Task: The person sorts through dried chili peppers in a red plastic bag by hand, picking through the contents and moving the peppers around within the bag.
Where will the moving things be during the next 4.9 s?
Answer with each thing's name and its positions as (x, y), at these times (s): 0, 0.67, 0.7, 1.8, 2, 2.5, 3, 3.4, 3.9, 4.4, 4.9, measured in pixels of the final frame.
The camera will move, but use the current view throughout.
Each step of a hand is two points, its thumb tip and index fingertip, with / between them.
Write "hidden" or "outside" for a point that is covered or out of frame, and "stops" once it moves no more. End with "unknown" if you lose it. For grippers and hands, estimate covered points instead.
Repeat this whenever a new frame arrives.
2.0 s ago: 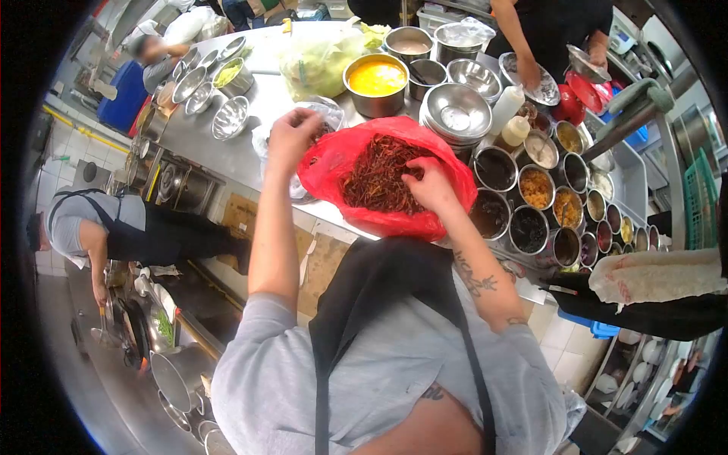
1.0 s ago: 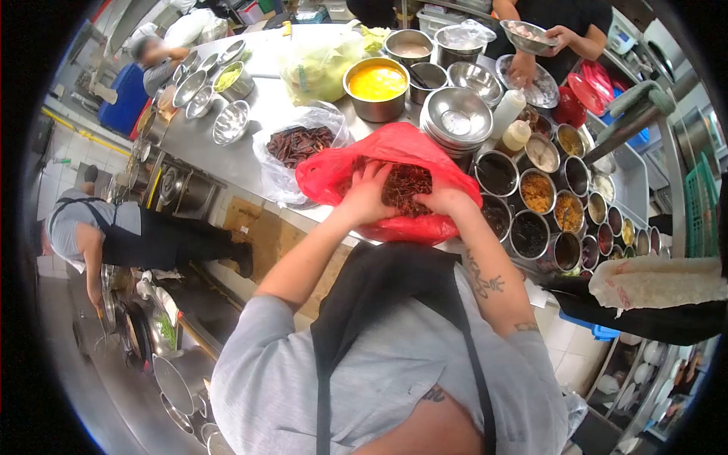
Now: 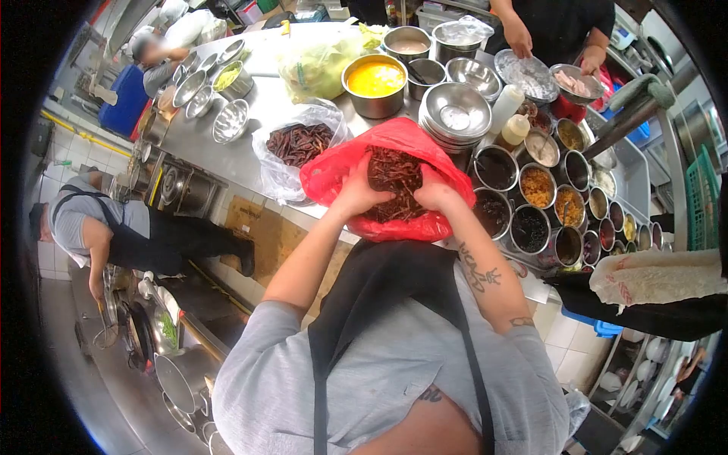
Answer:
left hand: (389, 194)/(371, 151) (398, 169)/(394, 163) (400, 167)/(398, 164) (385, 149)/(389, 159) (383, 150)/(387, 162) (369, 159)/(373, 165) (392, 175)/(391, 169) (375, 154)/(380, 159) (369, 164)/(378, 170) (382, 165)/(386, 173) (388, 157)/(381, 159)
right hand: (420, 189)/(420, 160) (408, 170)/(408, 156) (406, 171)/(406, 157) (401, 179)/(405, 182) (397, 185)/(399, 187) (396, 186)/(393, 182) (396, 166)/(396, 166) (403, 163)/(403, 161) (405, 192)/(410, 188) (396, 181)/(396, 182) (399, 177)/(401, 166)

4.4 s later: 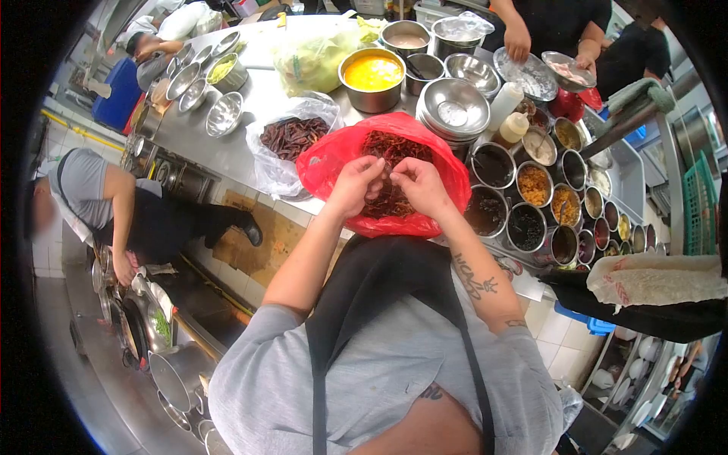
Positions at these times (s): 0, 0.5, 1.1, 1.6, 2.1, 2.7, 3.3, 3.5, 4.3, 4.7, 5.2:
left hand: (379, 161)/(383, 169) (385, 152)/(378, 154) (387, 154)/(384, 155) (377, 148)/(381, 156) (373, 153)/(372, 160) (396, 190)/(389, 190) (386, 187)/(382, 185) (388, 183)/(383, 177) (375, 160)/(373, 167) (379, 169)/(378, 172) (391, 187)/(390, 178)
right hand: (393, 177)/(392, 178) (396, 173)/(398, 162) (388, 174)/(390, 171) (394, 168)/(392, 165) (410, 185)/(412, 176) (400, 189)/(400, 181) (391, 179)/(393, 174) (390, 177)/(392, 176) (398, 199)/(389, 187) (395, 188)/(394, 182) (396, 177)/(398, 178)

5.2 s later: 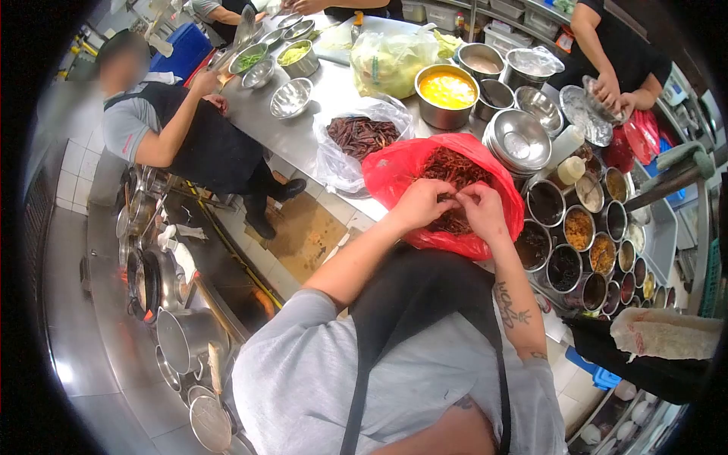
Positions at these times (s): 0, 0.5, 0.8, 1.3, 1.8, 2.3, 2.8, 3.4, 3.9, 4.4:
left hand: (453, 205)/(453, 196) (452, 189)/(450, 186) (431, 170)/(430, 180) (452, 190)/(452, 188) (446, 175)/(451, 184) (451, 172)/(452, 178) (443, 170)/(441, 181) (451, 186)/(450, 187) (447, 186)/(446, 187) (440, 187)/(440, 188)
right hand: (459, 196)/(460, 197) (476, 188)/(471, 189) (471, 206)/(468, 201) (453, 201)/(455, 198) (457, 194)/(457, 194) (468, 186)/(466, 187) (454, 212)/(456, 205) (458, 227)/(452, 196) (464, 197)/(460, 185) (489, 193)/(489, 180)

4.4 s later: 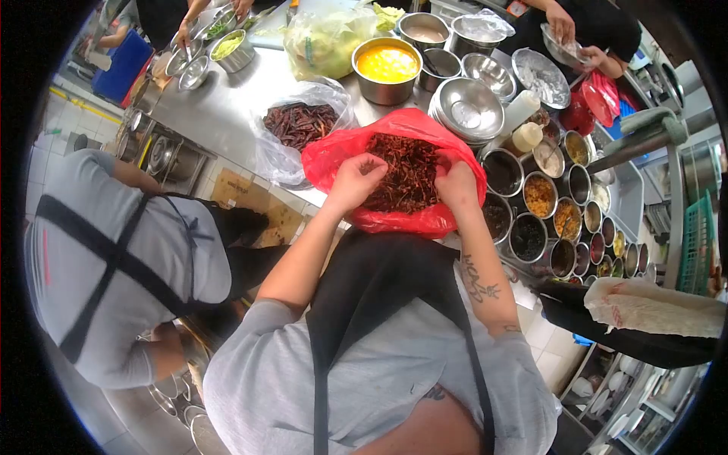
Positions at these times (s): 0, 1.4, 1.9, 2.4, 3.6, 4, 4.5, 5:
left hand: (385, 168)/(384, 169) (374, 156)/(375, 159) (392, 168)/(391, 165) (399, 166)/(396, 164) (378, 158)/(375, 162) (403, 188)/(402, 178) (401, 174)/(402, 174) (396, 167)/(396, 173)
right hand: (439, 168)/(438, 154) (430, 164)/(430, 159) (413, 172)/(405, 161) (402, 168)/(402, 158) (406, 195)/(406, 184) (407, 176)/(407, 173) (411, 166)/(411, 169) (414, 163)/(412, 167)

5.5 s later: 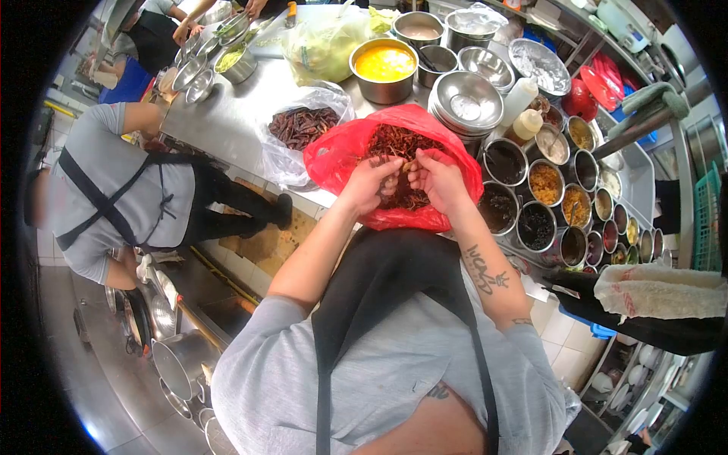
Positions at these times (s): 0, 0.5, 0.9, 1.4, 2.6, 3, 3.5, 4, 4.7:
dried red chili peppers: (405, 168) (408, 168) (405, 168) (399, 168) (388, 169) (392, 169) (399, 171) (403, 166) (407, 168)
left hand: (397, 161)/(402, 163) (402, 163)/(407, 163) (410, 178)/(412, 161) (406, 177)/(404, 158) (333, 129)/(322, 109) (345, 106)/(343, 100) (389, 215)/(411, 164) (387, 173)/(391, 136) (396, 172)/(399, 164)
right hand: (422, 150)/(418, 156) (412, 154)/(414, 158) (408, 166)/(404, 171) (404, 167)/(402, 165) (410, 167)/(410, 163) (418, 184)/(423, 153) (421, 213)/(424, 163) (427, 174)/(430, 150) (426, 167)/(422, 156)

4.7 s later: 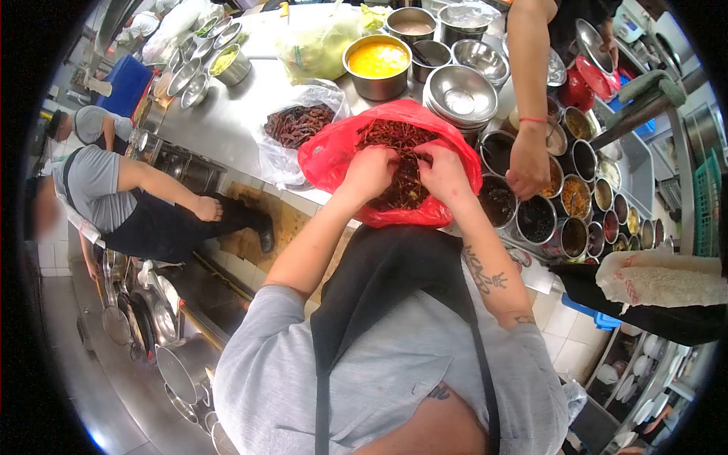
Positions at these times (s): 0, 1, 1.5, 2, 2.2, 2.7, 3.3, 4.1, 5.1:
left hand: (393, 167)/(395, 159) (384, 140)/(389, 142) (399, 162)/(400, 162) (378, 136)/(389, 148) (372, 135)/(381, 148) (393, 181)/(389, 173) (396, 147)/(391, 155) (364, 133)/(365, 135) (384, 154)/(389, 158)
right hand: (422, 162)/(418, 150) (414, 173)/(415, 167) (400, 174)/(403, 169) (401, 163)/(399, 161) (409, 157)/(409, 151) (414, 155)/(415, 147) (399, 169)/(402, 167) (429, 140)/(426, 137) (393, 169)/(397, 170)

